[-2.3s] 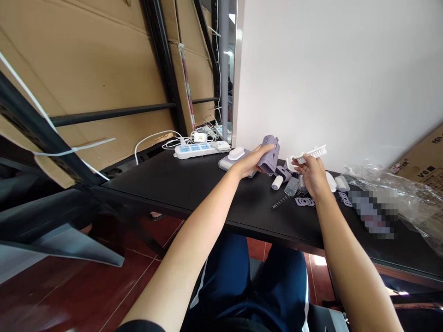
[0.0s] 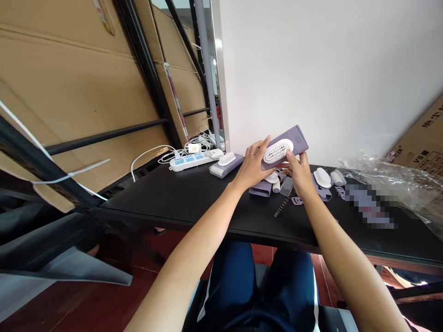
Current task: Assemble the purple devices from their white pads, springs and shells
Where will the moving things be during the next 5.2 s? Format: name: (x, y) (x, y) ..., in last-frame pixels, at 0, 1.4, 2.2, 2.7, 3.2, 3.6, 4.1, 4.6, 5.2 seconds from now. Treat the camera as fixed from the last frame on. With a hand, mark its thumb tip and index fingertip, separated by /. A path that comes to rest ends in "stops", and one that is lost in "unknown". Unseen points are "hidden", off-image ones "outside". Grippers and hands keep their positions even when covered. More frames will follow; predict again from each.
purple perforated shell: (285, 148) hidden (234, 155) (236, 156) (242, 160) (249, 163) (247, 161) (246, 158) (250, 161)
white oval brush pad: (278, 151) hidden (231, 145) (232, 145) (243, 148) (252, 151) (246, 150) (242, 148) (248, 150)
clear plastic cap: hidden (272, 171) (253, 198) stops
small white roller: hidden hidden (246, 158) (248, 158) (265, 171) (264, 170) (258, 168) (254, 190) (253, 199)
right hand: (287, 151)/(289, 148) (271, 159)/(275, 166) (252, 193)/(249, 183) (254, 188)/(259, 183) (259, 179)/(263, 157) (260, 177)/(263, 158) (257, 176)/(257, 161) (245, 191)/(253, 188) (264, 174)/(260, 165)

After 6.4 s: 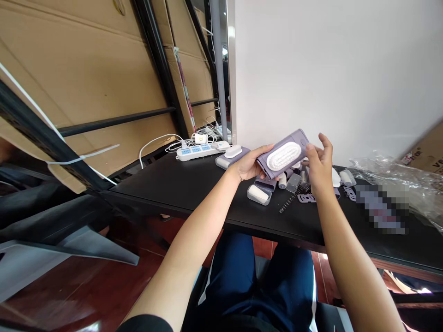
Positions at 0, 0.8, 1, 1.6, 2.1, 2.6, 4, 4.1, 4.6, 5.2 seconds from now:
purple perforated shell: (283, 154) (277, 150) (276, 150) (240, 141) (250, 172) stops
white oval brush pad: (284, 156) (272, 145) (272, 145) (235, 136) (254, 166) (248, 167) hidden hidden hidden hidden
purple inner insert: hidden (295, 162) (294, 161) (300, 156) (298, 156) (287, 157) (290, 154) (287, 156) (317, 150) (316, 152)
metal coil spring: hidden hidden hidden (280, 146) (277, 150) (267, 151) (260, 138) (260, 132) (290, 148) hidden
small purple end plate: hidden hidden hidden (264, 138) (260, 149) (254, 146) (276, 167) stops
left hand: (273, 143)/(286, 156) (256, 131)/(258, 134) (256, 132)/(257, 136) (221, 136)/(226, 136) (254, 153)/(251, 154) (254, 134)/(259, 140) (276, 142)/(281, 142) (272, 138)/(278, 140) (284, 150)/(283, 149) (301, 148)/(301, 146)
right hand: (304, 146)/(311, 137) (288, 161)/(294, 155) (288, 162)/(294, 157) (301, 154)/(305, 157) (300, 152)/(300, 153) (286, 159)/(289, 147) (289, 157)/(297, 147) (286, 158)/(293, 148) (317, 149)/(330, 140) (314, 151)/(329, 143)

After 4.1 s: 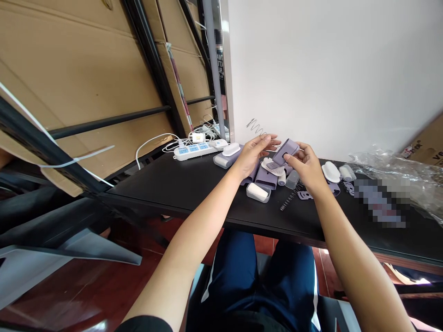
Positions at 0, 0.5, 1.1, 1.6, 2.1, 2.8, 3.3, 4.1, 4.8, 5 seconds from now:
purple perforated shell: (249, 176) (249, 176) (248, 173) (247, 172) (249, 165) (241, 145) (265, 126) (293, 145) (295, 163) (289, 151)
purple inner insert: (286, 152) (317, 146) (315, 147) (293, 162) (294, 163) (296, 165) hidden hidden hidden hidden
metal coil spring: (258, 128) (289, 144) hidden hidden hidden hidden hidden hidden hidden hidden
left hand: (271, 135)/(276, 137) (283, 146)/(282, 145) (300, 144)/(300, 142) (256, 164)/(253, 155) (249, 160)/(246, 146) (233, 143)/(234, 143) (253, 128)/(256, 128) (297, 170)/(278, 123) (295, 187)/(285, 140) (294, 177)/(277, 129)
right hand: (285, 155)/(292, 145) (316, 144)/(329, 136) (314, 146)/(328, 139) (289, 164)/(292, 155) (297, 153)/(298, 146) (257, 196)/(256, 197) (271, 164)/(281, 140) (303, 141)/(279, 144) (298, 147)/(281, 152) (295, 148)/(276, 150)

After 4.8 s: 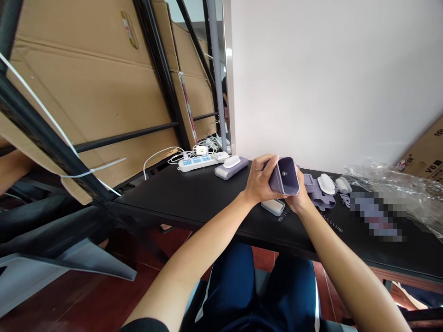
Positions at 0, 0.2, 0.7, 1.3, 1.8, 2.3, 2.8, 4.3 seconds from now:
purple perforated shell: (284, 176) (278, 166) (272, 163) (269, 164) (267, 166) (247, 152) (248, 177) (244, 188)
purple device with white pad: (232, 166) (232, 166) (232, 166) (232, 166) (232, 166) (232, 166) (232, 166) (251, 137)
clear plastic cap: (222, 172) (222, 172) (222, 172) (222, 172) (222, 172) (222, 172) hidden (256, 159)
left hand: (290, 198)/(280, 154) (288, 188)/(272, 145) (280, 163)/(275, 140) (281, 162)/(279, 142) (280, 159)/(279, 144) (247, 139)/(255, 143) (248, 168)/(246, 170) (243, 136)/(253, 139)
right hand: (291, 161)/(276, 165) (288, 161)/(271, 163) (274, 175)/(276, 167) (273, 176)/(278, 168) (273, 176)/(279, 169) (280, 166)/(285, 164) (279, 166)/(283, 160) (250, 167)/(261, 148)

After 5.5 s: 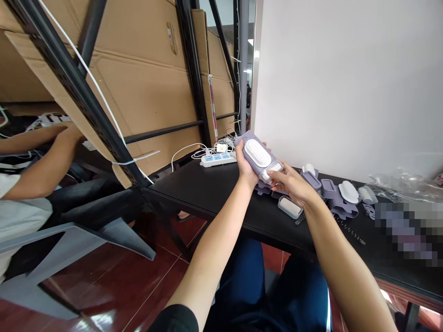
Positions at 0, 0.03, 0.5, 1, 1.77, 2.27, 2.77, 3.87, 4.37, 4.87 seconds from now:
purple device with white pad: (257, 155) (257, 155) (238, 152) (249, 155) (263, 158) (261, 158) hidden (248, 155) (264, 162) (285, 159)
clear plastic cap: (273, 172) (273, 173) (261, 190) (257, 198) stops
small white roller: hidden hidden (252, 160) (262, 164) (275, 172) (271, 170) (273, 173) (257, 189) (257, 196) (257, 196)
left hand: (241, 140)/(260, 142) (241, 140)/(260, 143) (226, 140)/(236, 140) (231, 142)/(244, 143) (244, 140)/(259, 147) (243, 143)/(257, 148) unknown
right hand: (266, 170)/(268, 165) (267, 170)/(268, 165) (260, 193)/(268, 187) (263, 181)/(269, 171) (267, 179)/(274, 161) (264, 178)/(273, 161) (263, 179)/(273, 159) (249, 187)/(257, 190) (290, 159)/(287, 155) (302, 155)/(305, 159)

